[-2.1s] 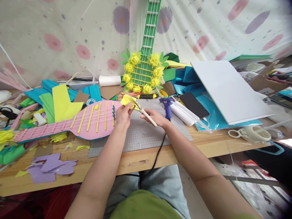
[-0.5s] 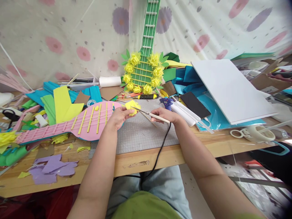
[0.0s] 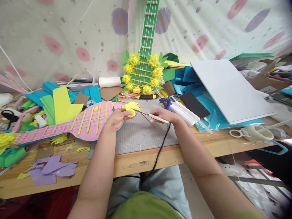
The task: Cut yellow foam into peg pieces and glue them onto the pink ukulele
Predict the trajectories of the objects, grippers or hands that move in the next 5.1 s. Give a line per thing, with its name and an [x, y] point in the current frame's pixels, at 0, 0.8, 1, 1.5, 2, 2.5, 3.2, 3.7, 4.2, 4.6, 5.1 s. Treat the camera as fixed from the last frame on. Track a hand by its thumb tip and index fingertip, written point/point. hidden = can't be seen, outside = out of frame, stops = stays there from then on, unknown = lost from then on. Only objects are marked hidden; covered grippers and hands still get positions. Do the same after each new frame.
white-handled scissors: [149, 115] [150, 103] [152, 103] [147, 105] [146, 115] [146, 114] [148, 105] [150, 102] [151, 103] [150, 104] [143, 112]
small yellow foam peg piece: hidden hidden hidden [140, 111] [135, 111] [135, 111] [138, 110] [139, 110] [140, 111] [125, 102] [128, 100]
left hand: [135, 113]/[134, 111] [142, 117]/[142, 114] [144, 118]/[143, 116] [141, 113]/[139, 112] [135, 111]/[133, 110] [136, 113]/[134, 111] [136, 110]/[133, 110] [139, 109]/[136, 110] [140, 109]/[137, 109] [126, 102]/[120, 97] [128, 101]/[126, 101]
right hand: [149, 122]/[153, 122] [142, 110]/[145, 108] [143, 107]/[147, 106] [144, 109]/[150, 108] [144, 121]/[148, 119] [145, 123]/[150, 119] [143, 110]/[145, 112] [141, 110]/[145, 107] [141, 110]/[146, 107] [141, 112]/[145, 109] [136, 115]/[142, 114]

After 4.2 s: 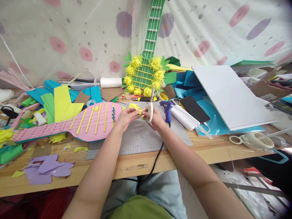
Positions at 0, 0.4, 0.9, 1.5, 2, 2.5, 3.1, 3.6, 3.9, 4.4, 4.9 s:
white-handled scissors: [151, 105] [150, 106] [143, 114] [143, 116] [141, 115] [141, 114] [145, 115] stops
small yellow foam peg piece: [140, 113] [125, 104] [128, 102] [134, 105] [133, 105] [132, 104] [137, 109] [137, 109] [136, 110] [136, 110] [134, 111]
left hand: [140, 111]/[137, 110] [126, 103]/[120, 98] [128, 102]/[126, 102] [134, 105]/[131, 106] [133, 106]/[129, 108] [132, 105]/[126, 109] [134, 107]/[127, 107] [135, 108]/[127, 109] [134, 108]/[127, 110] [134, 109]/[125, 108] [134, 110]/[124, 107]
right hand: [141, 112]/[146, 110] [141, 113]/[145, 111] [136, 117]/[141, 116] [137, 118]/[140, 121] [136, 118]/[139, 122] [137, 117]/[143, 122] [144, 118]/[145, 123] [143, 119]/[146, 123] [143, 120]/[147, 123] [144, 121]/[148, 123] [144, 123]/[150, 124]

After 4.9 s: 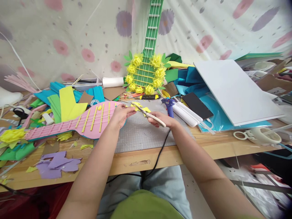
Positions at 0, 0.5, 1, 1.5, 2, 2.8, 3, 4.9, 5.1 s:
white-handled scissors: [147, 114] [147, 115] [150, 109] [148, 112] [148, 113] [150, 111] [152, 106] stops
small yellow foam peg piece: [136, 109] [135, 110] [127, 103] [105, 106] stops
left hand: [136, 108]/[127, 105] [135, 109]/[127, 106] [127, 103]/[117, 100] [106, 108]/[101, 101] [105, 108]/[103, 103] [106, 107]/[105, 104] [107, 101]/[107, 99] [133, 103]/[132, 98] unknown
right hand: [147, 120]/[152, 121] [147, 122]/[151, 121] [146, 112]/[151, 115] [144, 115]/[149, 117] [144, 116]/[147, 118] [145, 113]/[148, 116] [148, 109]/[151, 112] [150, 110]/[152, 112] [150, 110]/[152, 112]

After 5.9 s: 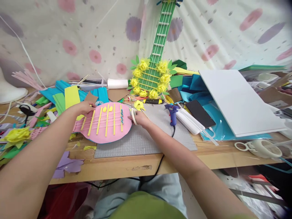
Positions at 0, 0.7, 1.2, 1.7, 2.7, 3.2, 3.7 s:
white-handled scissors: [133, 113] [152, 116] [151, 116] [147, 115] [137, 104] [146, 104] [150, 114]
pink foam ukulele: [94, 123] [113, 131] [114, 132] [109, 127] [106, 109] [100, 108] [100, 108]
folded yellow foam sheet: [85, 110] [85, 110] [79, 102] [74, 95] [107, 90] [123, 108] [137, 126]
left hand: [97, 110]/[97, 109] [105, 108]/[103, 107] unknown
right hand: [126, 118]/[132, 117] [145, 123]/[151, 123] [145, 123]/[150, 123] [140, 121]/[145, 120] [132, 108]/[134, 106] [139, 106]/[142, 106] [142, 122]/[146, 119]

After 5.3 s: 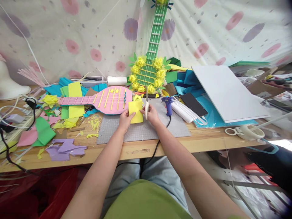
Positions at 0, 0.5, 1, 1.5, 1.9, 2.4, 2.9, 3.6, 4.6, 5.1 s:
white-handled scissors: [147, 105] [149, 103] [151, 103] [147, 110] [145, 112] [144, 113] [144, 112] [141, 112] [134, 109] [132, 108]
folded yellow foam sheet: [136, 112] [138, 107] [137, 104] [123, 100] [129, 102] [129, 101] [130, 102] [131, 102] [124, 102] [124, 103]
left hand: [137, 113]/[135, 110] [138, 114]/[137, 111] [136, 111]/[134, 109] [125, 107]/[123, 107] [130, 109]/[129, 108] [130, 109]/[128, 109] [130, 110]/[129, 108] [132, 110]/[130, 109] [127, 108]/[126, 108] [125, 109]/[124, 109]
right hand: [140, 110]/[144, 109] [140, 109]/[146, 107] [141, 106]/[146, 106] [143, 116]/[147, 115] [142, 118]/[149, 118] [141, 118]/[149, 117] [142, 118]/[150, 117] [140, 118]/[147, 116] [133, 114]/[140, 113] [131, 113]/[138, 112]

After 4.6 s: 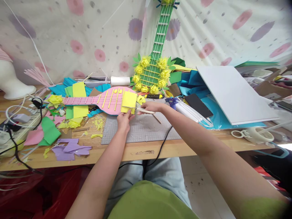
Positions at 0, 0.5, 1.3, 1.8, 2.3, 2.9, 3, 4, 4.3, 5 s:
white-handled scissors: [139, 110] [137, 109] [136, 109] [138, 104] [145, 105] [149, 105] [152, 110] [152, 116] stops
short yellow foam strip: hidden hidden hidden [126, 110] [137, 117] [135, 110] [133, 111] [139, 112] [139, 112] [139, 116]
left hand: [131, 109]/[130, 109] [129, 110]/[128, 109] [130, 110]/[129, 109] [130, 110]/[129, 108] [141, 119]/[140, 115] [137, 113]/[137, 113] [135, 111]/[135, 111] [139, 115]/[140, 115] [140, 115]/[140, 115] [140, 117]/[141, 118]
right hand: [137, 115]/[144, 114] [135, 114]/[142, 113] [135, 114]/[142, 113] [134, 108]/[142, 110] [139, 115]/[141, 112] [142, 109]/[146, 109] [148, 116]/[152, 115] [151, 121]/[158, 120] stops

